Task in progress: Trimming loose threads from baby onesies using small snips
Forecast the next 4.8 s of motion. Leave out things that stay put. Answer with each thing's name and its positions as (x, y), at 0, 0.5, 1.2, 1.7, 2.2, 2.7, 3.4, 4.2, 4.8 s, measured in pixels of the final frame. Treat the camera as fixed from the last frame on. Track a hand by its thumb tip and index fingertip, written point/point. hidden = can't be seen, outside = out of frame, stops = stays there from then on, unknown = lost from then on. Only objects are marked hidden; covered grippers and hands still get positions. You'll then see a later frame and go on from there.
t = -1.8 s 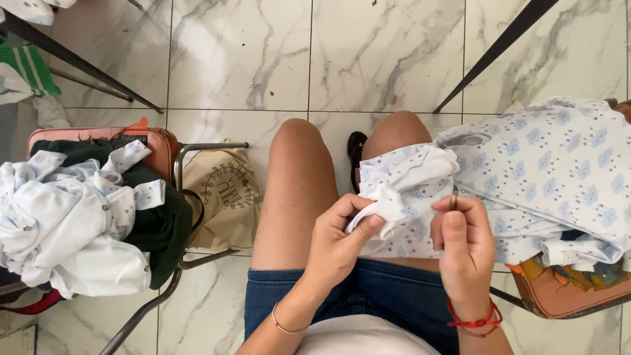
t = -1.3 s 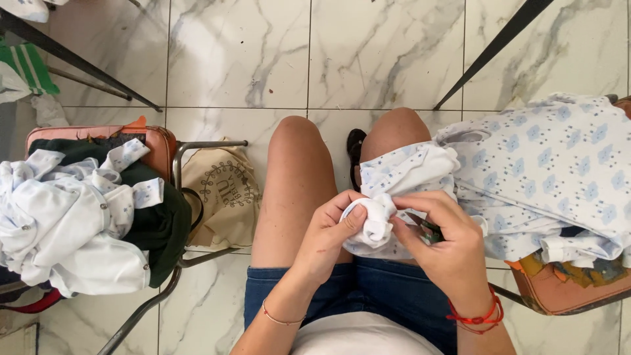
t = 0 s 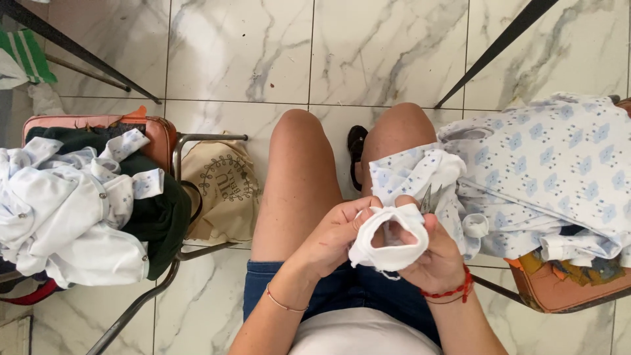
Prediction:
small green-handled thread snips: (427, 203) (469, 198) (397, 203) (399, 196) (396, 193) (398, 189) (407, 187) (431, 210) (421, 207)
white onesie with blue cloud print: (409, 202) (401, 194) (399, 189) (393, 188) (393, 183) (391, 182) (391, 188) (397, 191) (400, 188)
left hand: (372, 212)/(375, 226) (346, 192)/(370, 183) (354, 184)/(361, 180) (351, 168)/(367, 177) (352, 173)/(370, 177) (354, 173)/(375, 174) (350, 176)/(368, 164) (358, 178)/(375, 174) (355, 181)/(377, 174)
right hand: (428, 218)/(408, 230) (464, 204)/(430, 201) (386, 207)/(395, 202) (390, 202)/(402, 195) (386, 200)/(401, 188) (396, 194)/(403, 185) (400, 193)/(406, 187) (396, 198)/(413, 172) (410, 211)/(418, 193)

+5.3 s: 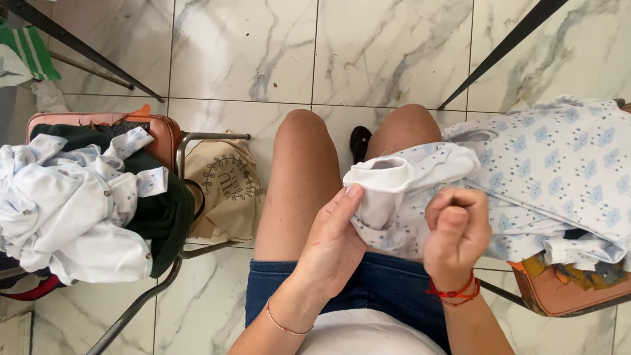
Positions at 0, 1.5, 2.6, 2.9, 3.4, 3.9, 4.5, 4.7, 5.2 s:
small green-handled thread snips: hidden (461, 199) (490, 215) (495, 218) (463, 212) (488, 148) (398, 192) (390, 181) (388, 168)
white onesie with blue cloud print: (406, 193) (431, 200) (391, 237) (386, 235) (391, 236) (379, 221) (376, 214) (373, 210) (369, 203)
left hand: (355, 188)/(382, 174) (379, 249)/(383, 251) (238, 300)/(252, 285) (251, 282)/(234, 289) (399, 190)/(371, 141) (360, 170)/(358, 175) (360, 153)/(350, 175) (362, 150)/(359, 162) (357, 143)/(352, 165)
right hand: (447, 214)/(436, 208) (422, 228)/(453, 218) (474, 207)/(481, 233) (458, 210)/(489, 232) (427, 185)/(460, 220) (460, 134)/(475, 155) (384, 195)/(388, 195) (380, 185)/(378, 186) (380, 172)/(383, 177)

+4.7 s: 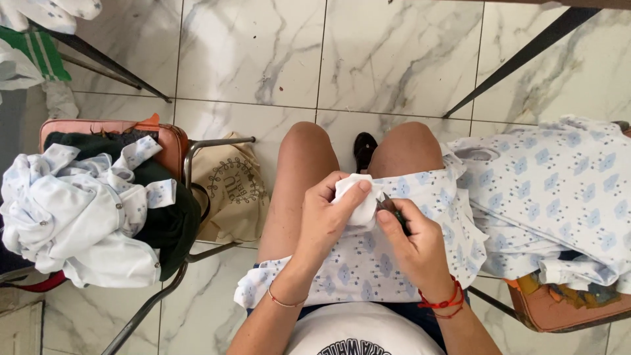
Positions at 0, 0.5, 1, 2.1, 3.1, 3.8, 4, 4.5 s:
small green-handled thread snips: (392, 211) (390, 199) (391, 197) (473, 133) (357, 206) (371, 185) (373, 188) (380, 209)
white onesie with blue cloud print: (375, 242) (371, 235) (371, 238) (374, 230) (355, 231) (360, 231) stops
left hand: (366, 183)/(364, 193) (362, 176)/(356, 196) (371, 183)/(363, 201) (326, 165)/(330, 181) (295, 159)/(304, 156) (301, 176)/(332, 170) (337, 222)/(333, 173) (332, 240)/(331, 223)
right hand: (383, 216)/(381, 214) (383, 204)/(386, 206) (391, 198)/(386, 209) (435, 126)/(440, 124) (321, 203)/(329, 199) (347, 194)/(358, 205) (338, 208)/(349, 202) (340, 237)/(356, 228)

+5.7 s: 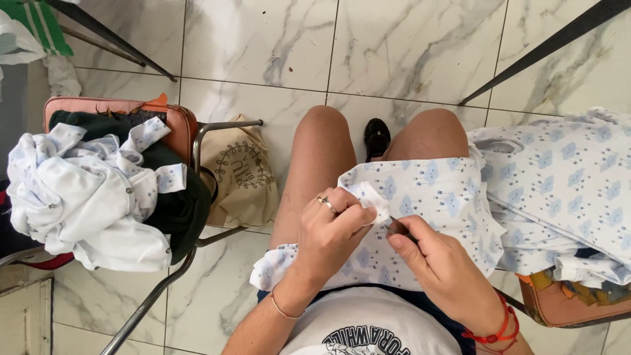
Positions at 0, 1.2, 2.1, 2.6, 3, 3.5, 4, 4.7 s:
small green-handled thread snips: (400, 228) (356, 231) (329, 233) (508, 183) (488, 192) hidden hidden hidden
white onesie with blue cloud print: (404, 217) (421, 217) (419, 212) (382, 204) (387, 205) (380, 203) (382, 202) (604, 222)
left hand: (358, 199)/(366, 214) (322, 186)/(305, 217) (286, 199)/(268, 206) (271, 180)/(236, 160) (352, 159)/(351, 143) (354, 76)/(364, 61) (377, 138)/(376, 135) (523, 117)/(551, 101)
right hand: (397, 237)/(394, 238) (343, 226)/(358, 227) (340, 196)/(337, 211) (481, 174)/(495, 177) (470, 175)/(472, 188) (479, 173)/(476, 185) (476, 168)/(471, 186) outside

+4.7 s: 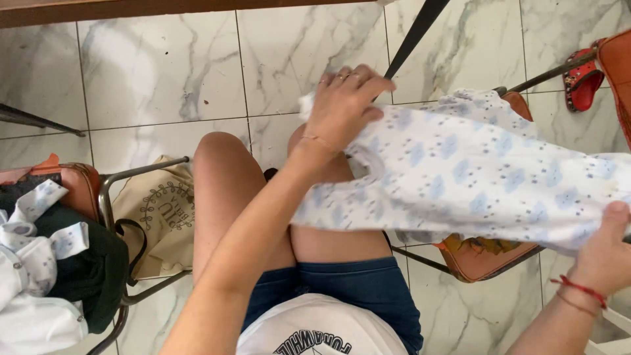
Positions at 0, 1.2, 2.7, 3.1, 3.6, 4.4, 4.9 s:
small green-handled thread snips: hidden hidden (242, 218) (321, 187) (377, 202) (320, 207) (329, 235)
white onesie with blue cloud print: (463, 182) (413, 187) stops
inside-out white cloud-print onesie with snaps: (20, 276) (20, 276) hidden (302, 191) (327, 199) (315, 195) (324, 185)
left hand: (368, 112)/(380, 96) outside unknown
right hand: (616, 203)/(615, 217) (414, 144)/(400, 140) (230, 205)/(244, 226) (308, 188)/(307, 193) (350, 201)/(372, 219) (304, 212)/(324, 220) (301, 232)/(313, 232)

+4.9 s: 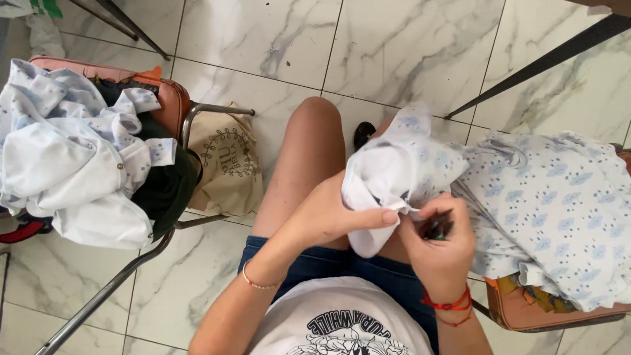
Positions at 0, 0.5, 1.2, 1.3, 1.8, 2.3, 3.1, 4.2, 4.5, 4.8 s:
small green-handled thread snips: (438, 226) (421, 234) hidden hidden hidden hidden (416, 248) hidden hidden hidden
inside-out white cloud-print onesie with snaps: (399, 177) (395, 186) (391, 207) (391, 212) (385, 224) (379, 225) (364, 200) (364, 222) stops
left hand: (394, 213)/(388, 173) (385, 237)/(377, 208) (387, 257)/(361, 253) (386, 263)/(360, 256) (379, 275)/(364, 268) (376, 270)/(362, 263) (370, 245)/(360, 233) (366, 262)/(356, 259) (364, 254)/(355, 252) (351, 252)/(338, 244)
right hand: (403, 213)/(422, 217) (393, 224)/(398, 230) (391, 272)/(397, 267) (388, 272)/(396, 272) (387, 279)/(396, 284) (384, 271)/(392, 279) (389, 251)/(384, 252) (377, 268)/(382, 276) (380, 254)/(382, 268) (417, 252)/(413, 262)

